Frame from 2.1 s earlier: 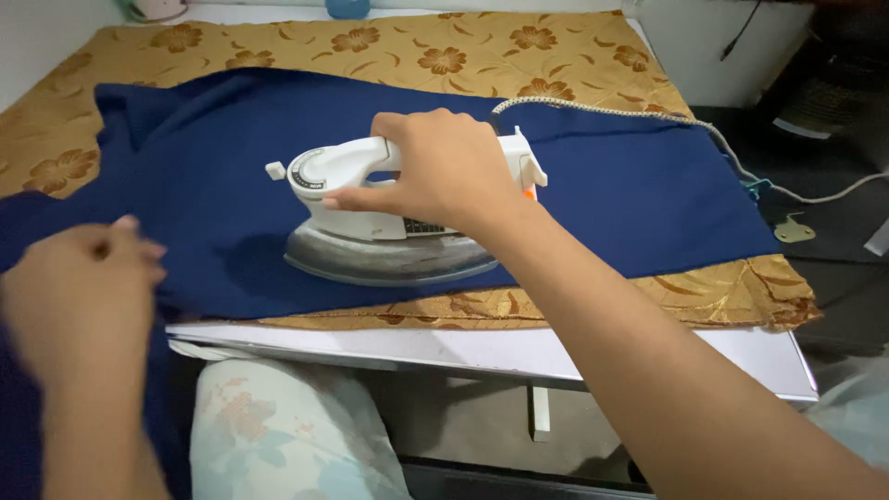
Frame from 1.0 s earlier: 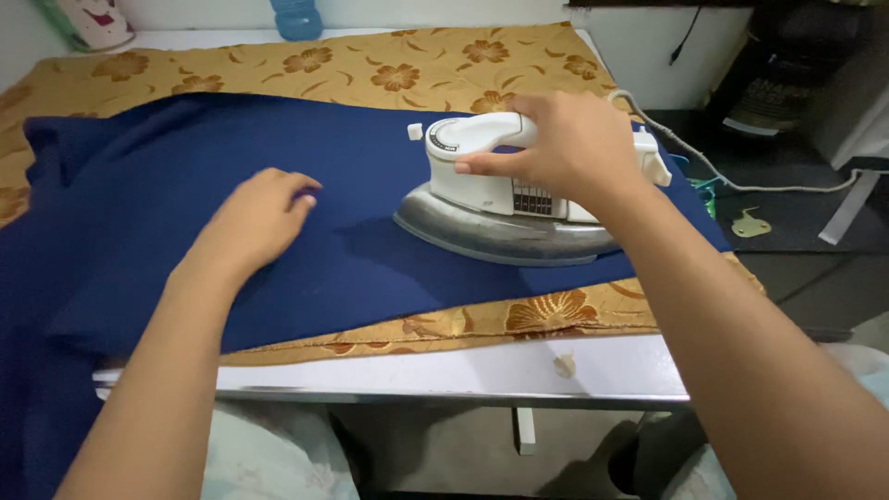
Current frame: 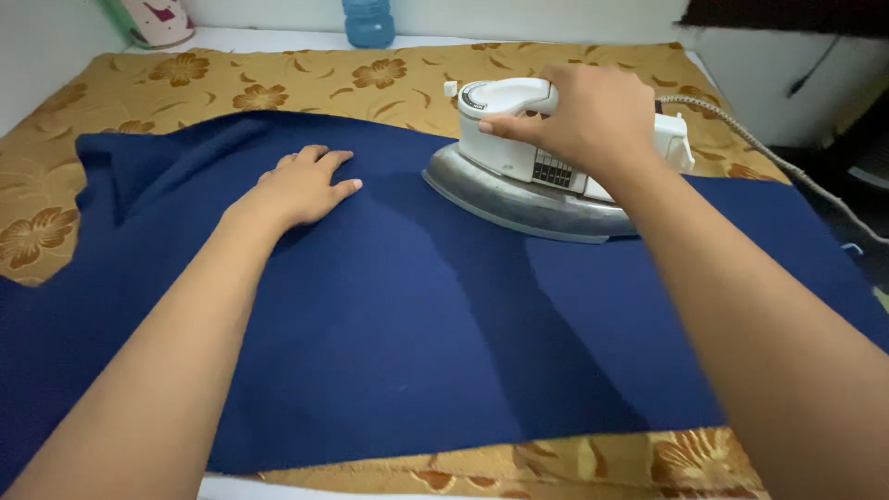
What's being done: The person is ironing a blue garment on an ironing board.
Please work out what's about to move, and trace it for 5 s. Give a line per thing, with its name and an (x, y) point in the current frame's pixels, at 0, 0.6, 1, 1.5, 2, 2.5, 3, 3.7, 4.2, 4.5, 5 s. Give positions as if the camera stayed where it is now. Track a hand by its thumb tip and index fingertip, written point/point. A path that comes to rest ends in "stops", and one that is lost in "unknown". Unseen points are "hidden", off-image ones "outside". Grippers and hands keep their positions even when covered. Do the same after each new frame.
white clothes iron: (549, 162) (469, 149) (444, 142) (424, 129) (393, 128) (357, 118) (361, 122) (412, 239) (449, 389) (507, 445) (579, 403)
navy blue garment: (361, 292) (361, 292) (361, 292) (322, 298) (313, 289) (297, 286) (291, 289) (272, 328) (213, 360) (236, 387) (419, 340)
left hand: (356, 185)/(346, 153) (320, 177)/(313, 147) (264, 161)/(252, 144) (112, 150)/(106, 152) (118, 128)/(106, 121) (120, 112)/(104, 115) (138, 179)/(115, 184) (125, 211)/(105, 207) (141, 218)/(141, 217) (171, 235)/(185, 220) (239, 272)/(250, 249)
right hand: (485, 137)/(548, 108) (402, 129)/(467, 95) (378, 119)/(434, 84) (360, 106)/(408, 63) (325, 106)/(380, 69) (285, 92)/(343, 58) (293, 101)/(344, 59) (324, 218)/(387, 173) (333, 401)/(422, 305) (383, 477)/(472, 346) (485, 395)/(551, 291)

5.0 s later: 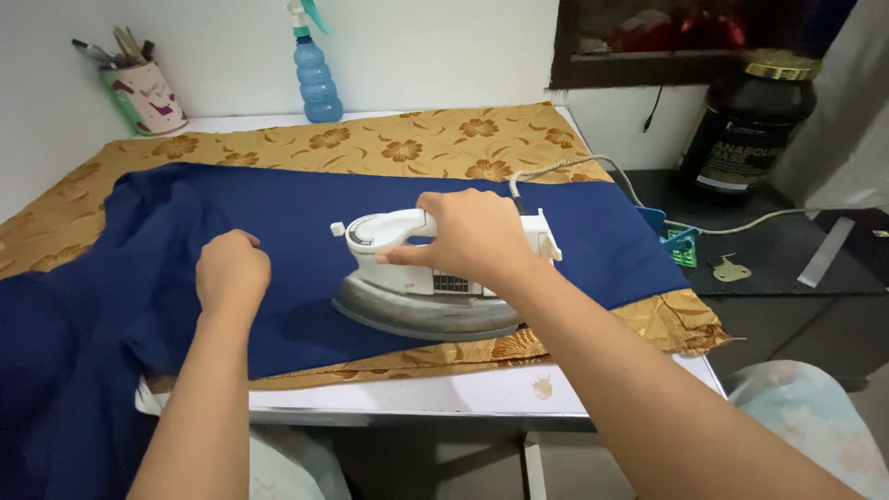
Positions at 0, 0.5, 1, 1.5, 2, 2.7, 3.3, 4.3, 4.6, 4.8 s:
white clothes iron: (444, 275) (464, 227) (467, 187) (439, 166) (435, 188) (502, 265) (534, 234) (519, 179) (512, 169) (507, 161)
left hand: (248, 254)/(254, 242) (310, 238)/(303, 236) (326, 229)/(317, 226) (328, 228)/(321, 225) (321, 242)/(312, 239) (321, 285)/(309, 278) (367, 256)/(356, 250) (431, 174)/(454, 156) (409, 203)/(407, 203) (409, 214)/(398, 216)
right hand: (384, 263)/(427, 221) (411, 212)/(452, 176) (421, 173)/(465, 154) (393, 154)/(431, 129) (388, 176)/(430, 154) (440, 246)/(489, 214) (478, 215)/(529, 194) (473, 165)/(506, 139) (467, 155)/(507, 136) (465, 147)/(502, 129)

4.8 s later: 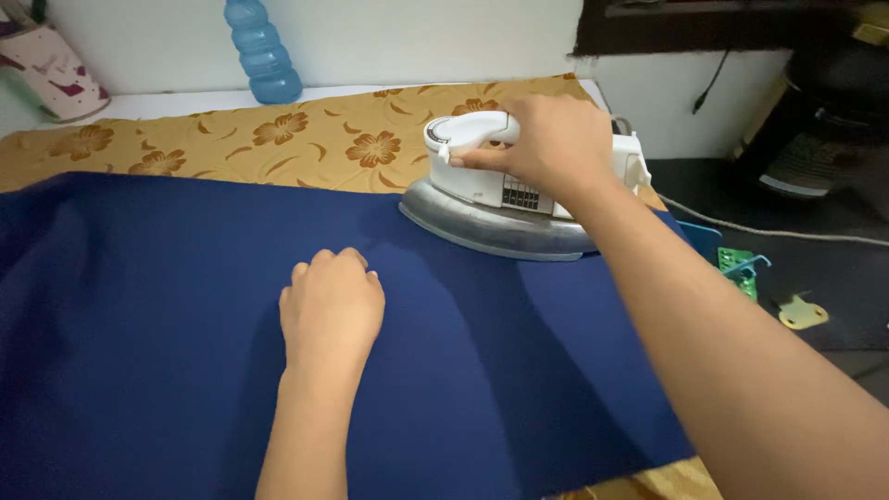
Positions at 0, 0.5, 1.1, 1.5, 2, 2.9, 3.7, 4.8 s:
white clothes iron: (520, 189) (510, 166) (504, 88) (602, 69) (592, 69) stops
navy blue garment: (264, 333) (264, 333) (264, 333) (264, 333) (264, 333) (193, 294) (261, 319) (223, 388)
left hand: (369, 272)/(356, 270) (353, 249)/(338, 244) (334, 226)/(322, 220) (329, 230)/(315, 221) (341, 240)/(329, 222) (351, 219)/(342, 197) (289, 197)/(283, 190) (593, 325)/(569, 265)
right hand: (455, 167)/(513, 134) (446, 146)/(492, 104) (528, 23)/(547, 38) (662, 55)/(634, 65) (593, 122)/(630, 124) outside outside (626, 362)/(646, 312)

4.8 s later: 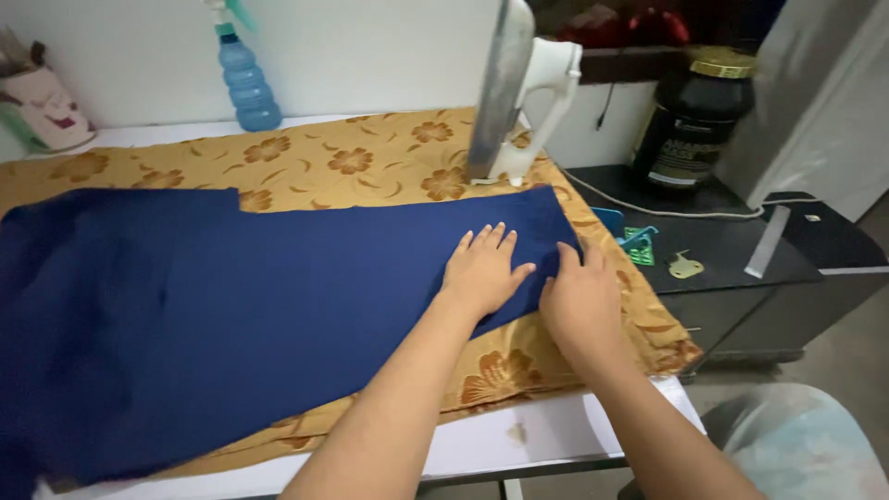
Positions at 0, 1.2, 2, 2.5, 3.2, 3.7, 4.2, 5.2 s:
white clothes iron: (517, 94) (517, 94) (518, 80) (510, 225) (518, 214) (512, 199) (505, 203) (427, 279)
navy blue garment: (271, 306) (209, 295) stops
left hand: (529, 268)/(509, 230) (421, 241)/(390, 220) (324, 236)/(296, 230) (299, 275)/(287, 270) (303, 283)/(285, 277) (306, 279)/(286, 274) (310, 284)/(285, 273) (225, 340)/(222, 310)
right hand: (549, 281)/(559, 246) (515, 185)/(531, 165) (541, 81)/(544, 80) (508, 183)/(512, 169) (506, 178)/(514, 173) (501, 165)/(508, 160) (493, 173)/(503, 163) (415, 241)/(423, 219)

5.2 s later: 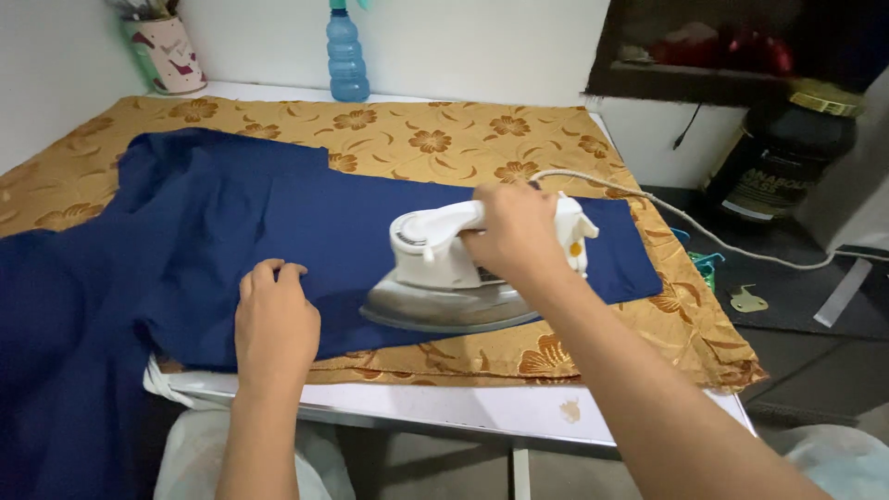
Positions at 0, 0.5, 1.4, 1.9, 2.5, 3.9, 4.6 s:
white clothes iron: (475, 271) (438, 241) (451, 185) (465, 241) (535, 258) (513, 123) (561, 99)
left hand: (295, 295)/(295, 270) (286, 262)/(287, 242) (315, 243)/(306, 232) (311, 258)/(303, 246) (393, 264)/(386, 251) (377, 196)/(360, 192) (410, 224)/(388, 216)
right hand: (469, 235)/(479, 216) (452, 206)/(442, 190) (456, 162)/(456, 148) (463, 219)/(471, 199) (539, 227)/(540, 211) (536, 101)/(549, 93) (567, 113)/(573, 107)

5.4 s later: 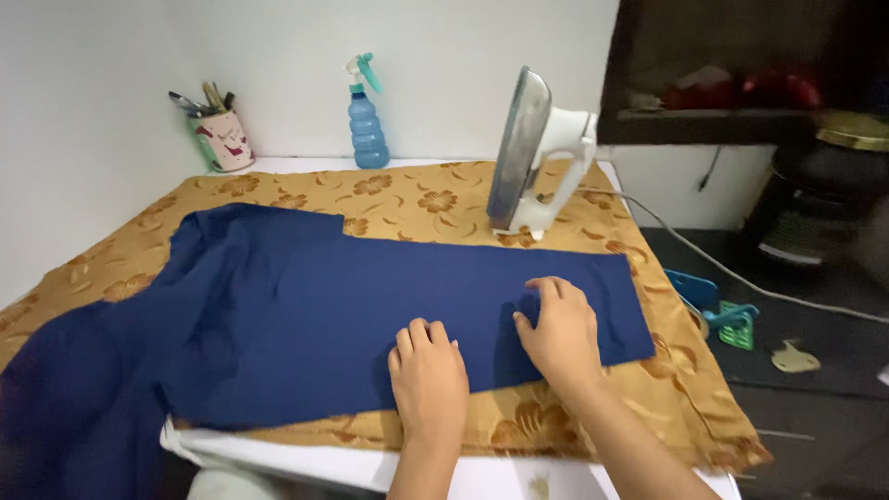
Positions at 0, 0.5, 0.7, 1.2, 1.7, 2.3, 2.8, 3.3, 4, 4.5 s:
left hand: (453, 344)/(436, 334) (464, 375)/(445, 372) (467, 374)/(452, 375) (472, 370)/(457, 369) (504, 385)/(478, 369) (491, 381)/(488, 384) (486, 382)/(479, 382) (487, 377)/(469, 365) (504, 346)/(480, 321) (506, 341)/(482, 323)
right hand: (520, 314)/(535, 284) (539, 370)/(551, 347) (540, 372)/(552, 353) (544, 371)/(558, 355) (549, 372)/(555, 355) (559, 369)/(563, 362) (552, 371)/(555, 361) (590, 331)/(606, 320) (584, 321)/(667, 307) (587, 312)/(660, 312)

